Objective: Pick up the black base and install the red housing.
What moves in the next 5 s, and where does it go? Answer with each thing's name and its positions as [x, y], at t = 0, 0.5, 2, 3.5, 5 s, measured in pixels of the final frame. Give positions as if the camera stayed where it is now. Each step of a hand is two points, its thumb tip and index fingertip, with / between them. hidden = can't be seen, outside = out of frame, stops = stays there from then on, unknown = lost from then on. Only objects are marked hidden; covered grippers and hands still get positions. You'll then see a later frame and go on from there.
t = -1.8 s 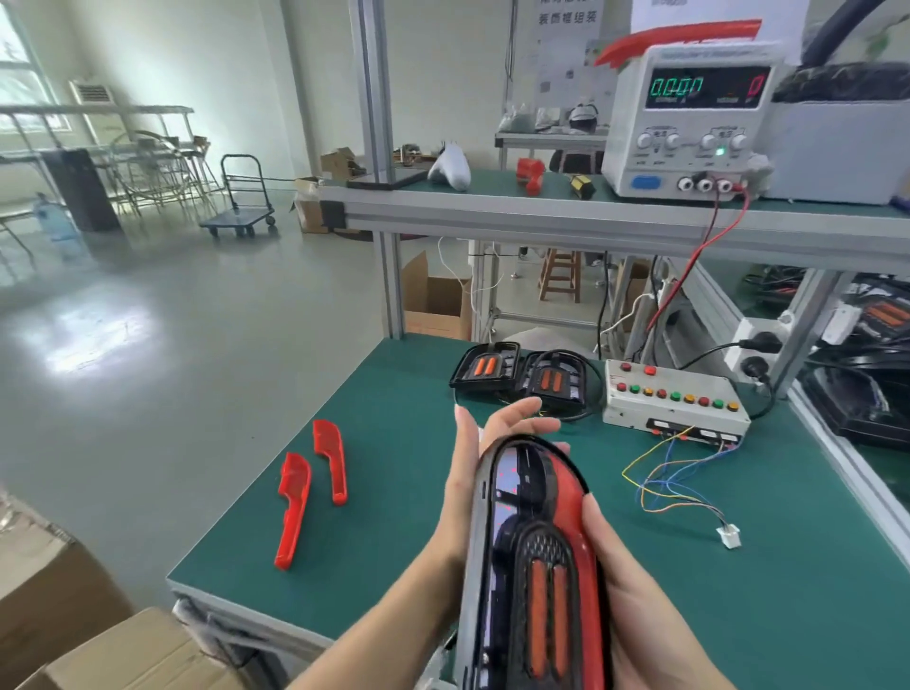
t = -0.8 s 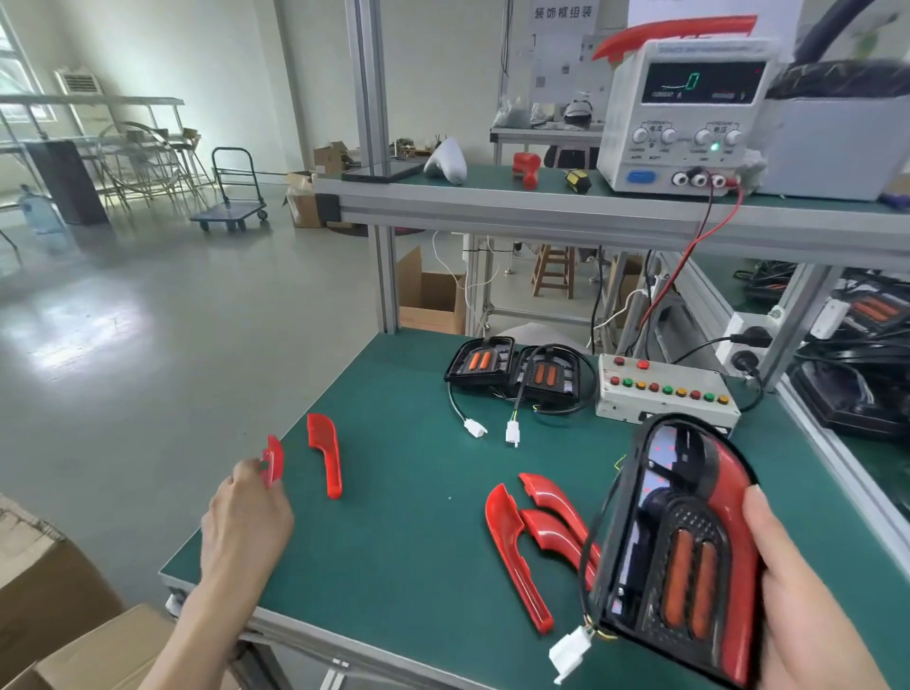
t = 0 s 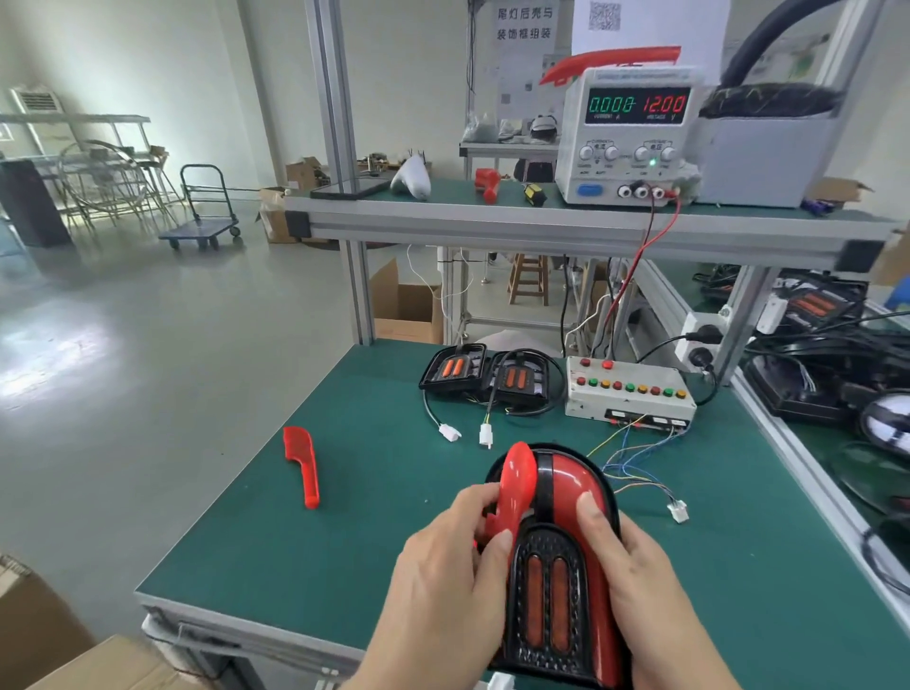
black tail light base with orange strips: [555, 569] [557, 570] [552, 569] [568, 550] [577, 530]
curved red housing piece: [512, 505] [504, 507] [514, 504] [520, 527] [532, 503]
left hand: [516, 537]/[536, 503] [495, 519]/[496, 495] [503, 510]/[501, 461] [541, 547]/[543, 482] [540, 503]/[563, 518]
right hand: [568, 489]/[547, 500] [586, 501]/[555, 509] [584, 495]/[550, 497] [532, 450]/[543, 447] [539, 434]/[549, 424]

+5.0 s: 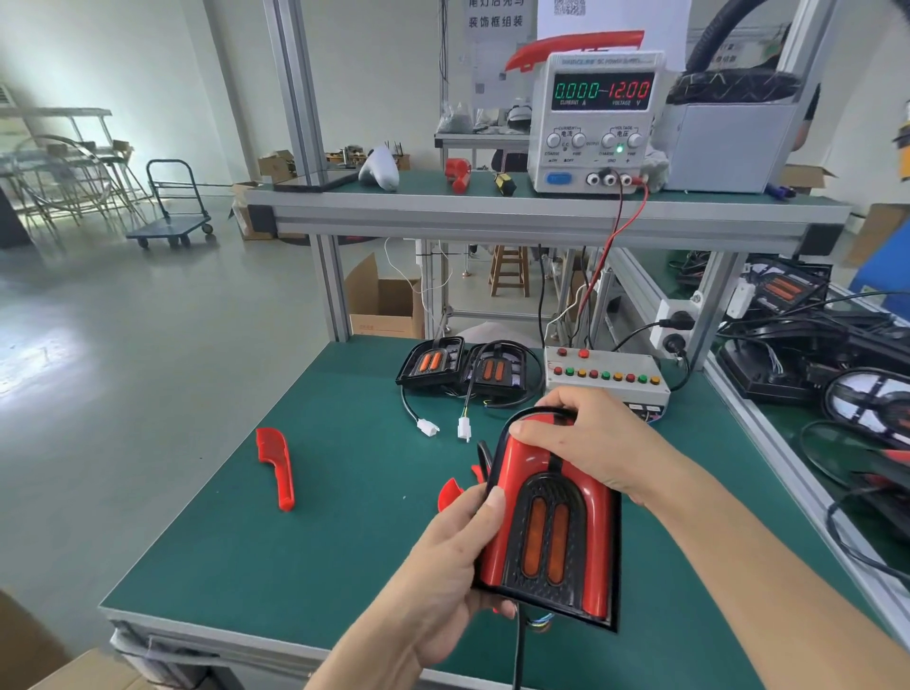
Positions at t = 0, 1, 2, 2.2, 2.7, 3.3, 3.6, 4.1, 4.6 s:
black tail light base with orange strips: [550, 521] [540, 532] [540, 547] [543, 548] [543, 551] [536, 558] [558, 534] [562, 539] [565, 546]
curved red housing piece: [508, 495] [497, 511] [496, 532] [498, 535] [499, 537] [493, 544] [515, 509] [516, 516] [521, 521]
left hand: [511, 495]/[536, 509] [501, 481]/[537, 526] [506, 458]/[540, 490] [507, 462]/[541, 492] [510, 465]/[544, 495] [510, 460]/[511, 545] [525, 539]/[535, 520] [527, 554]/[533, 525] [534, 558]/[534, 530]
right hand: [510, 426]/[522, 416] [496, 440]/[512, 426] [490, 461]/[503, 434] [489, 447]/[502, 437] [494, 457]/[508, 461] [492, 462]/[525, 471] [522, 447]/[538, 453] [519, 451]/[537, 460] [506, 476]/[523, 445]

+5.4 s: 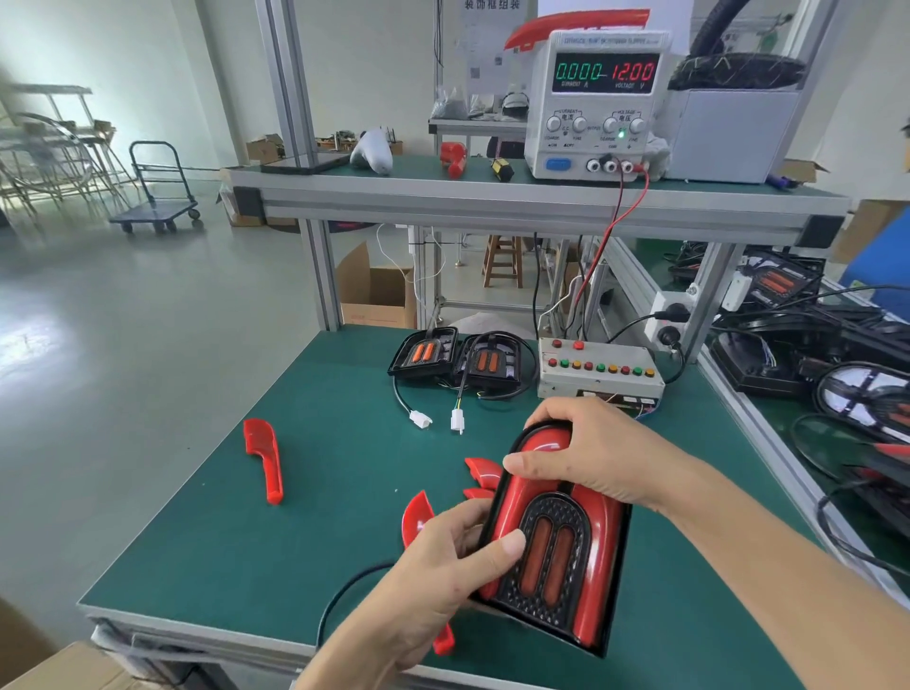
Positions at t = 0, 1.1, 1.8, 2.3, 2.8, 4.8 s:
black tail light base with orange strips: [553, 538] [536, 492] [669, 558] [596, 564] [579, 574] hidden
curved red housing piece: [510, 516] [503, 463] [623, 510] [556, 511] [536, 520] hidden
curved red housing piece: [419, 534] [413, 622] [437, 513] [445, 497] stops
left hand: [524, 532]/[527, 510] [428, 514]/[414, 527] [426, 467]/[421, 479] [575, 507]/[572, 517] [554, 518]/[562, 511] unknown
right hand: [501, 464]/[524, 444] [553, 404]/[551, 423] [668, 439]/[647, 470] [597, 444]/[581, 463] [577, 462]/[566, 466] unknown

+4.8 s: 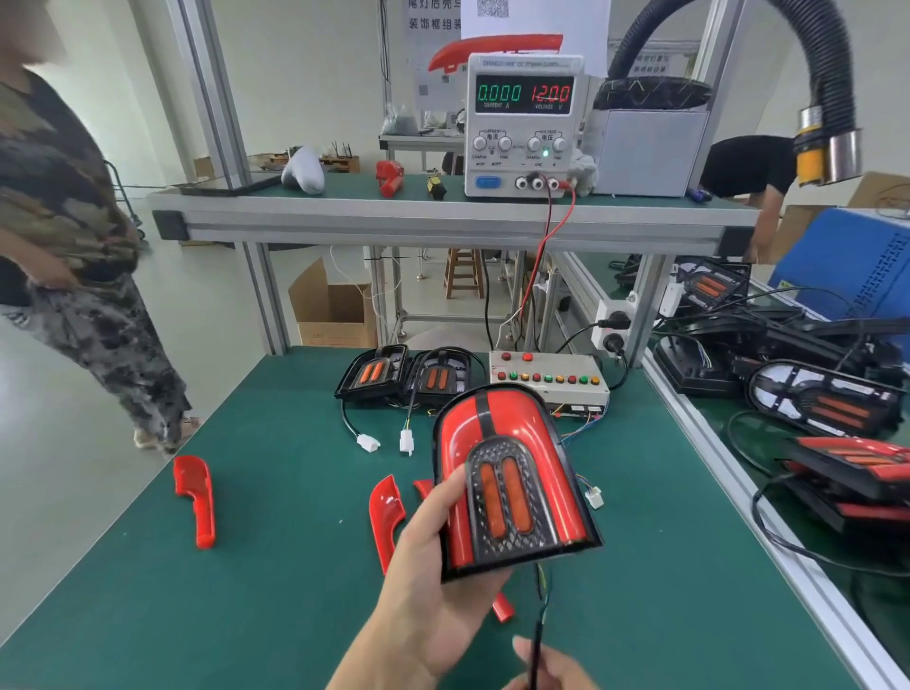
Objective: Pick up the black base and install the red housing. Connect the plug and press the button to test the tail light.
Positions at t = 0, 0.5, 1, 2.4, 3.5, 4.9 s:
white connector with colored wires: [594, 497] [594, 497] [594, 497] [594, 497] [554, 450] [548, 460]

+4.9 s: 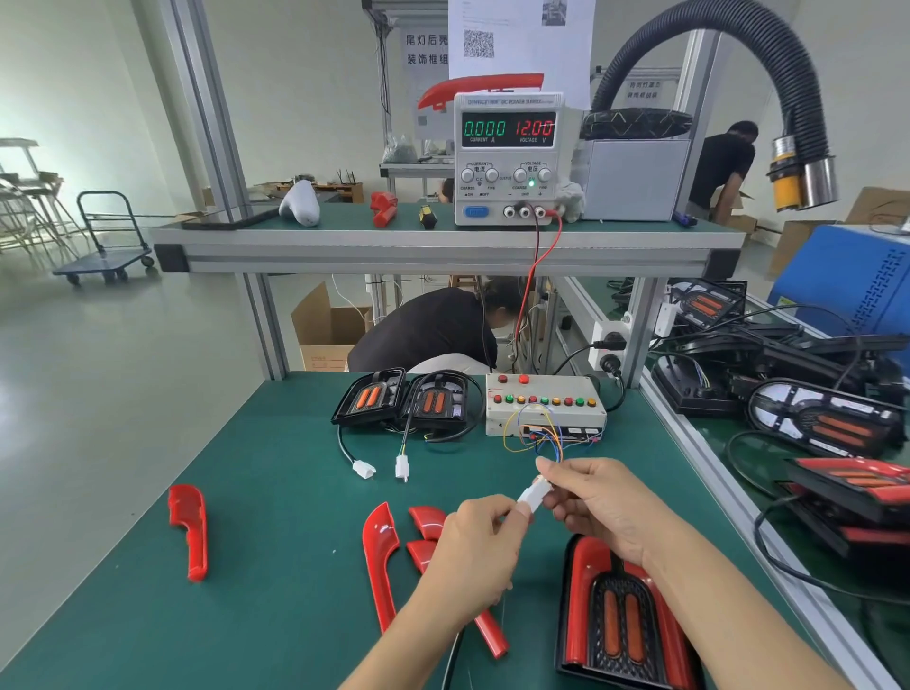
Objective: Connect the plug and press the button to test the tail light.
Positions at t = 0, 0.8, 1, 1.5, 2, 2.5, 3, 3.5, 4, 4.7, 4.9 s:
white plug on black cable: [529, 499] [518, 498] [522, 499] [521, 499] [525, 495] [526, 492] [514, 513] [506, 513] [508, 515] [552, 562] [548, 562]
white connector with colored wires: [542, 485] [535, 484] [537, 483] [532, 487] [534, 485] [535, 484] [520, 503] [513, 503] [514, 506] [558, 551] [554, 551]
left hand: [524, 503]/[514, 533] [520, 507]/[528, 503] [519, 507]/[525, 493] [521, 504]/[522, 492] [525, 500]/[528, 500] [525, 496]/[523, 501] [509, 517]/[512, 513] [497, 522]/[509, 522] [508, 516]/[515, 527] [567, 569]/[546, 580] [568, 568]/[542, 580]
right hand: [529, 461]/[534, 485] [528, 468]/[534, 487] [526, 469]/[532, 489] [525, 475]/[526, 496] [530, 474]/[521, 495] [531, 473]/[524, 494] [515, 418]/[505, 397] [516, 428]/[496, 396] [537, 421]/[495, 397] [536, 421]/[494, 396] [533, 417]/[497, 386]

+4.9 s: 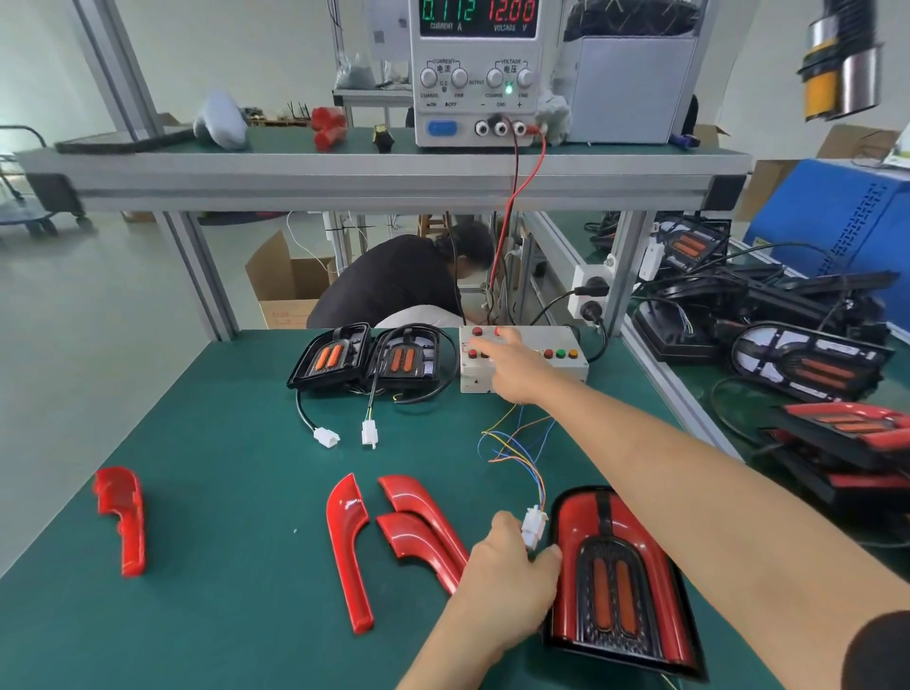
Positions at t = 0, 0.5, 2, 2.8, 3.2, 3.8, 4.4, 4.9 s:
left hand: [554, 536]/[525, 550] [558, 532]/[541, 543] [538, 545]/[547, 548] [540, 554]/[550, 558] [539, 557]/[553, 554] [539, 554]/[550, 554] [541, 551]/[548, 562] [539, 537]/[547, 562]
right hand: [512, 373]/[472, 340] [517, 380]/[498, 371] [543, 384]/[522, 363] [575, 381]/[557, 347] [576, 381]/[557, 347] [575, 386]/[559, 349] [689, 579]/[683, 557] [667, 572]/[653, 567]

